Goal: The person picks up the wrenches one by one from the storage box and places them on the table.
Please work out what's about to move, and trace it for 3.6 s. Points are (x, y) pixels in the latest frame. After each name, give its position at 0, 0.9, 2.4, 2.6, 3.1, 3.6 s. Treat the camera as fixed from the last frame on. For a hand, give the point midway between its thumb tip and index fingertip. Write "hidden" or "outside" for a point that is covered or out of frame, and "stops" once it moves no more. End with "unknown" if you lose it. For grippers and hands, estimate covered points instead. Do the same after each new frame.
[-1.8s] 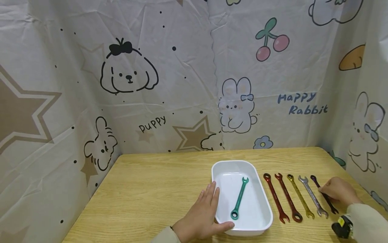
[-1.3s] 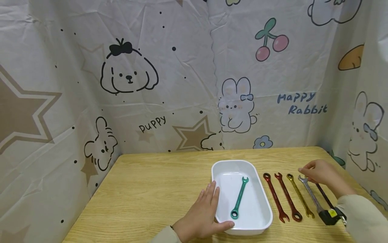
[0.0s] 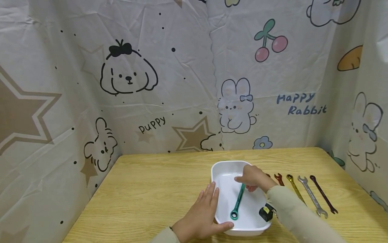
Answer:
right hand: (238, 179) (232, 184) (231, 189) stops

